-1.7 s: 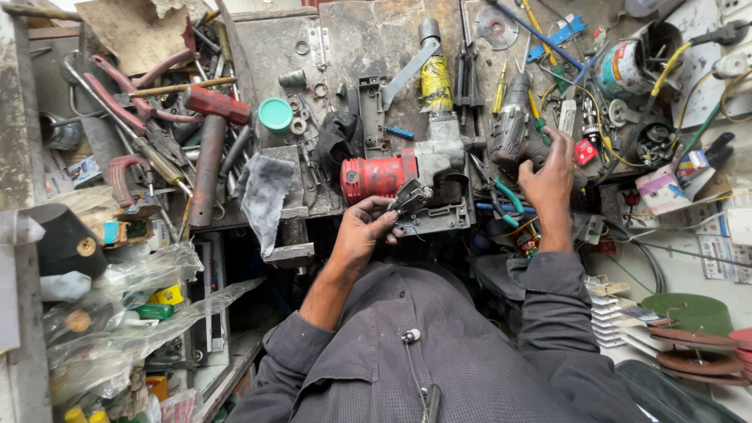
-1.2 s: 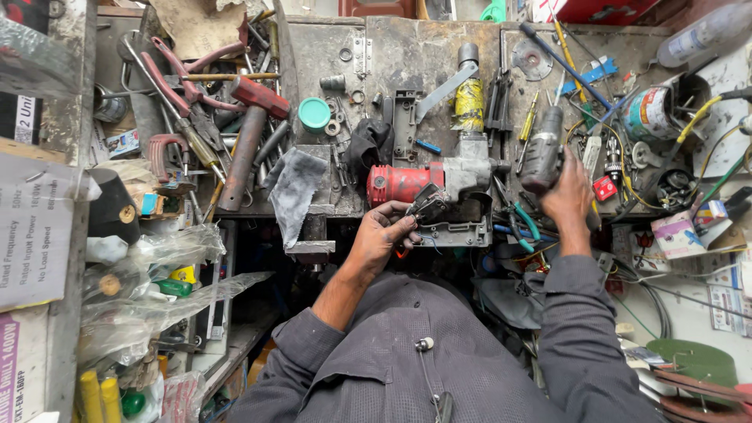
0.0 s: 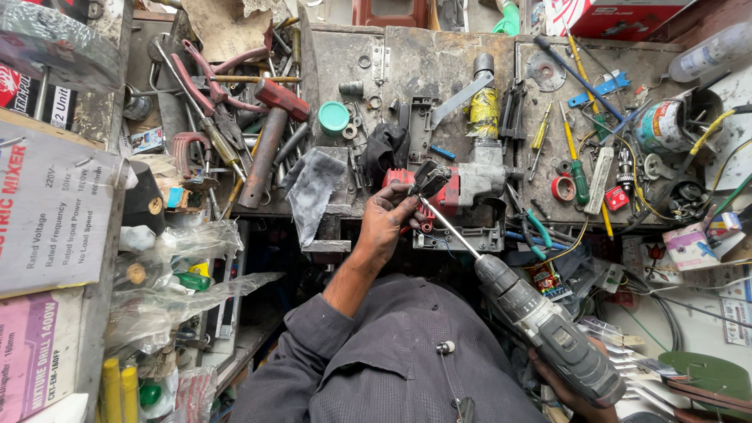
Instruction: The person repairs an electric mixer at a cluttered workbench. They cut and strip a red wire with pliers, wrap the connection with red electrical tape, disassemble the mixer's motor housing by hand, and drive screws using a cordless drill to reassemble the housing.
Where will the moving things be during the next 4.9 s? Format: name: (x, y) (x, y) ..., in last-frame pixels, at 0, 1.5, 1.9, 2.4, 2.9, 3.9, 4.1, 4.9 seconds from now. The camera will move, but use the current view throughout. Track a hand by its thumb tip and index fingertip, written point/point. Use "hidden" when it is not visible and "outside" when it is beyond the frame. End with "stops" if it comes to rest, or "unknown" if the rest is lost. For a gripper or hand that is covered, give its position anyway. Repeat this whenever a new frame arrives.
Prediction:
grey cordless drill: (552, 335) (557, 332) (556, 331) (549, 334) (536, 341) (536, 343) (540, 342) (537, 181)
black trigger switch with wires: (430, 181) (432, 181) (433, 181) (433, 180) (432, 182) (433, 194) (426, 191) (403, 214)
left hand: (414, 197)/(416, 191) (417, 198)/(420, 190) (417, 198)/(420, 190) (419, 199)/(421, 188) (419, 199)/(421, 191) (419, 199)/(426, 188) (408, 194)/(412, 188) (380, 210)/(380, 211)
right hand: (533, 357)/(538, 344) (537, 353)/(546, 332) (536, 355)/(546, 338) (532, 353)/(541, 331) (533, 356)/(542, 315) (540, 357)/(545, 316) (546, 351)/(553, 315) (545, 203)/(560, 166)

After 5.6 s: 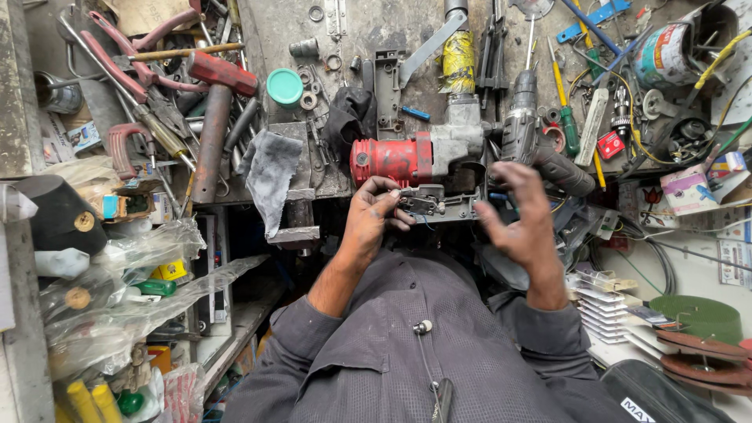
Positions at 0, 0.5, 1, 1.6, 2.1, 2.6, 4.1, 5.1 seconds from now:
black trigger switch with wires: (421, 199) (414, 216) (415, 213) (412, 210) (413, 209) (415, 208) (442, 203) (442, 203)
grey plastic handle housing half: (444, 209) (434, 219) (432, 214) (427, 212) (426, 211) (426, 212) (451, 205) (451, 205)
left hand: (396, 193)/(396, 189) (408, 219)/(411, 191) (403, 227)/(411, 200) (398, 225)/(390, 203) (396, 218)/(392, 214) (394, 214)/(390, 206) (452, 257)/(474, 239) (450, 240)/(451, 231)
right hand: (480, 206)/(498, 164) (444, 238)/(444, 200) (449, 227)/(449, 191) (456, 223)/(454, 201) (465, 220)/(452, 199) (462, 222)/(454, 202) (471, 258)/(472, 251) (466, 242)/(468, 223)

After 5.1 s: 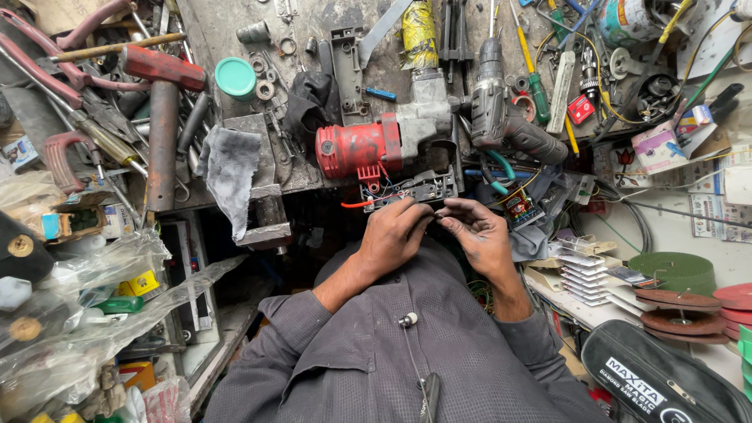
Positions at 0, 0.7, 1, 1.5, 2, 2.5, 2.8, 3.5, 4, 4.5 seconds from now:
grey cordless drill: (490, 108) (490, 108) (490, 108) (490, 108) (490, 108) (491, 107) (502, 99) (624, 263) (565, 264) (568, 254)
left hand: (428, 222)/(428, 213) (420, 218)/(428, 208) (422, 220)/(430, 206) (421, 210)/(425, 198) (423, 206)/(427, 196) (415, 207)/(418, 196) (417, 206)/(421, 195) stops
right hand: (447, 221)/(446, 202) (447, 210)/(442, 212) (441, 208)/(436, 212) (496, 150)/(514, 108) (476, 181)/(489, 149) (503, 143)/(515, 88) (496, 133)/(527, 80) (612, 296)/(636, 239) (580, 307)/(567, 231) (588, 300)/(568, 219)

